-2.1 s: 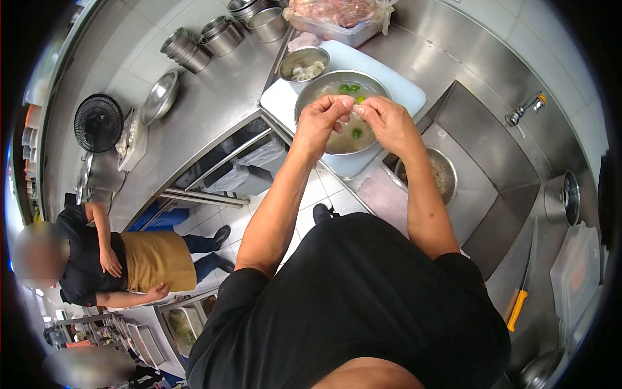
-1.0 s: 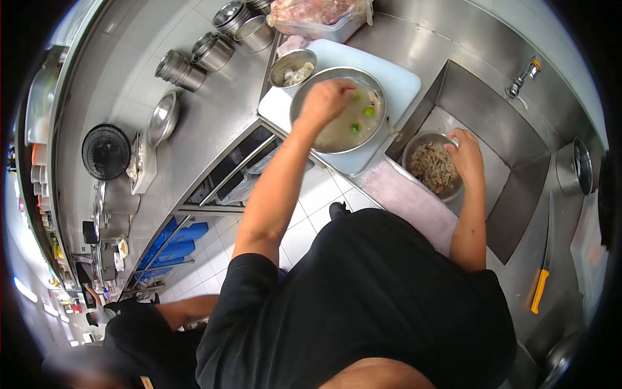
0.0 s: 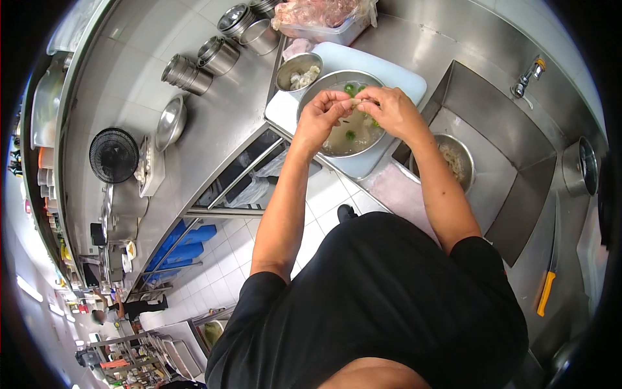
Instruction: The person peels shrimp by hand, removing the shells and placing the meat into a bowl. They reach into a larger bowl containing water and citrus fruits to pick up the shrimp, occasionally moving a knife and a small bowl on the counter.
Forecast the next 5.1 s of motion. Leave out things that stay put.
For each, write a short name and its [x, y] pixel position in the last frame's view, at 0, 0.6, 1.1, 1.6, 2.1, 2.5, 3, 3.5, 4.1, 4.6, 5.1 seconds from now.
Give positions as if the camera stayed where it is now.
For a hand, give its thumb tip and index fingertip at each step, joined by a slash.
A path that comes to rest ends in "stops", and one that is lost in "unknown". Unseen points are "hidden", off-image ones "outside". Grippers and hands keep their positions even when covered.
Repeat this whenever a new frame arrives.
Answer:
knife with orange handle: [552, 269] [552, 269] [552, 269] [552, 269] [552, 269] [552, 269] [552, 269] [552, 269] [552, 269] [552, 262] [562, 57]
raw shrimp: [355, 102] [394, 120] [378, 115] [364, 111] [366, 115] [363, 108] [353, 98] [323, 76] hidden hidden hidden
left hand: [348, 102]/[347, 99] [384, 122]/[377, 106] [372, 114]/[374, 111] [358, 112]/[359, 110] [359, 114]/[362, 109] [358, 107]/[358, 92] [350, 101]/[353, 100] [324, 75]/[328, 72] [362, 123]/[366, 98] [353, 131]/[351, 116] [344, 134]/[341, 119]
right hand: [361, 107]/[358, 99] [403, 118]/[401, 114] [407, 123]/[408, 118] [376, 115]/[373, 105] [375, 110]/[366, 105] [365, 105]/[364, 97] [362, 108]/[365, 105] [394, 117]/[396, 113] [523, 187]/[534, 178] [542, 288]/[552, 282] unknown

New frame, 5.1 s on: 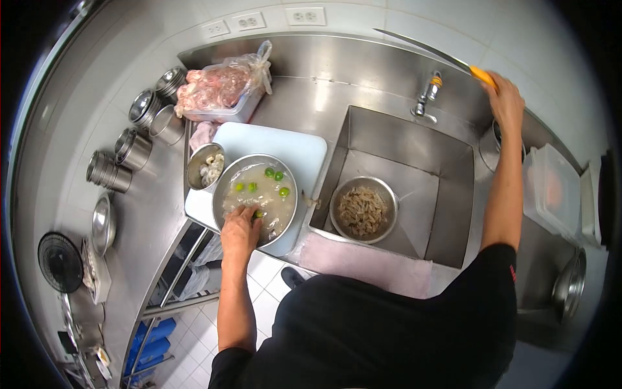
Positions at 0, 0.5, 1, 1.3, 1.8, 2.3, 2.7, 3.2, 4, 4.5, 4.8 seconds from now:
knife with orange handle: [459, 64] [385, 31] [399, 29] stops
raw shrimp: hidden hidden hidden [252, 200] [261, 193] [262, 191] [261, 193] [263, 207] [260, 204] [255, 198] [253, 196]
left hand: [259, 222]/[253, 207] [261, 215]/[255, 206] [265, 216]/[258, 213] [254, 196]/[249, 196] [258, 201]/[250, 187] [260, 198]/[256, 191] [250, 188]/[255, 184] [262, 207]/[260, 202] [256, 206]/[256, 201] [252, 205]/[251, 188] [251, 203]/[250, 197]
right hand: [485, 82]/[490, 72] [409, 26]/[407, 23] [353, 65]/[344, 50] [280, 195]/[269, 180] [265, 199]/[262, 184] [270, 197]/[266, 185] [274, 198]/[270, 190] [354, 187]/[352, 175] [268, 198]/[258, 195] [259, 199]/[258, 190] [257, 199]/[265, 200]

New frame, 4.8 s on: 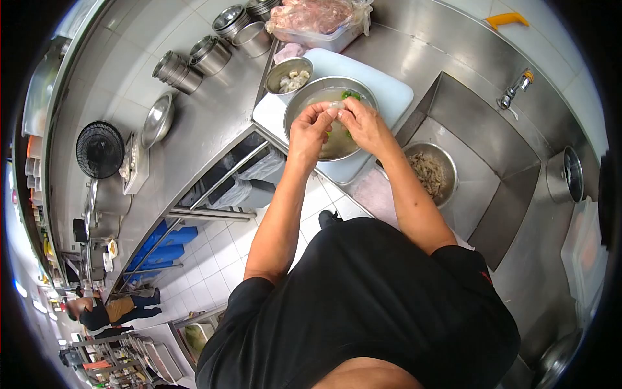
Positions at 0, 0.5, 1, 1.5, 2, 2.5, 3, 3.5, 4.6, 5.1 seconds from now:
raw shrimp: [336, 107] [318, 91] hidden hidden hidden hidden hidden hidden hidden hidden
raw shrimp: hidden hidden hidden [334, 107] [334, 102] [345, 104] [331, 116] [339, 118] [347, 110] [342, 119]
left hand: [333, 110]/[332, 108] [314, 92]/[320, 95] [342, 124]/[343, 114] [332, 109]/[331, 110] [335, 106]/[331, 92] [343, 108]/[349, 106] [334, 118]/[332, 113] [334, 117]/[333, 113] [341, 121]/[342, 104] [347, 118]/[344, 121]
right hand: [340, 110]/[346, 115] [339, 115]/[343, 114] [424, 139]/[425, 135] [354, 116]/[345, 97] [338, 108]/[339, 100] [374, 112]/[374, 105] [387, 117]/[381, 108] [350, 115]/[345, 111] [349, 113]/[354, 108] [344, 124]/[350, 124]

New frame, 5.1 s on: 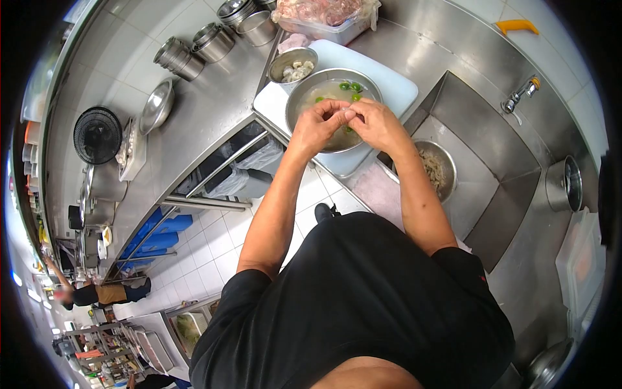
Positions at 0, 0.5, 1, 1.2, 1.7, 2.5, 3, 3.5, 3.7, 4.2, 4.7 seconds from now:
raw shrimp: [346, 111] [339, 108] [294, 59] hidden hidden hidden hidden hidden hidden hidden hidden
raw shrimp: hidden hidden hidden hidden hidden [344, 103] [336, 104] [335, 116] [333, 113] [329, 106] [335, 110]
left hand: [351, 110]/[348, 113] [334, 96]/[341, 102] [289, 57]/[290, 53] [321, 83]/[321, 77] [321, 113]/[321, 103] [341, 103]/[339, 99] [331, 108]/[336, 104] [335, 119]/[336, 114] [324, 119]/[326, 112] [327, 106]/[326, 104] [332, 113]/[332, 105]
right hand: [347, 116]/[354, 116] [342, 120]/[350, 120] [414, 128]/[417, 129] [425, 142]/[429, 141] [352, 122]/[352, 118] [351, 108]/[351, 101] [379, 106]/[377, 101] [409, 121]/[410, 108] [361, 111]/[358, 108] [336, 109]/[331, 100] [344, 106]/[335, 102]

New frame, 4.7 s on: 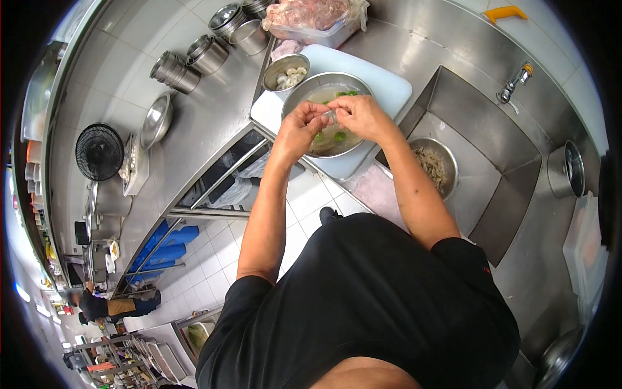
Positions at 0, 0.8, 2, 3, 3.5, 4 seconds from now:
raw shrimp: hidden hidden [330, 134] [331, 97] [326, 116] [329, 114]
left hand: [326, 118]/[326, 110] [331, 111]/[329, 108] [326, 137]/[322, 133] [327, 98]/[329, 94] [331, 121]/[330, 115] [329, 117]/[327, 109]
right hand: [338, 110]/[329, 106] [337, 111]/[344, 110] [395, 121]/[395, 106] [364, 113]/[358, 106] [411, 122]/[409, 113] [339, 112]/[334, 106]

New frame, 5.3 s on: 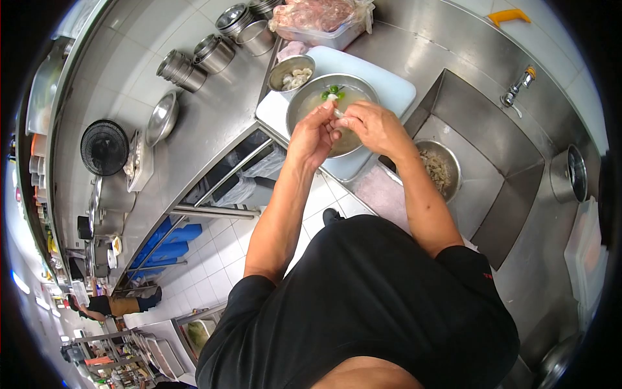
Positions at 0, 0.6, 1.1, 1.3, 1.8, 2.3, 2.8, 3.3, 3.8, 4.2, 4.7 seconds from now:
raw shrimp: [333, 104] [355, 104] [324, 102] [317, 92] [297, 70] hidden hidden hidden hidden hidden hidden
raw shrimp: hidden hidden hidden hidden hidden hidden [343, 100] [342, 103] [334, 105] [330, 115] [338, 111]
scrap of shrimp shell: [387, 136] [387, 136] [387, 136] [387, 136] [386, 140] [426, 152] hidden hidden hidden hidden hidden
left hand: [327, 104]/[335, 105] [354, 105]/[352, 103] [326, 104]/[326, 102] [322, 132]/[322, 133] [298, 70]/[293, 58] [360, 131]/[359, 122] [341, 94]/[341, 89] [339, 96]/[340, 102] [331, 98]/[331, 103] [333, 119]/[331, 116] [337, 110]/[334, 110]
right hand: [345, 119]/[353, 119] [378, 113]/[378, 101] [406, 107]/[402, 100] [432, 130]/[436, 124] [384, 141]/[388, 139] [430, 153]/[428, 145] [343, 111]/[349, 99] [348, 109]/[347, 100] [403, 116]/[401, 111] [429, 148]/[429, 143] [345, 112]/[341, 104]

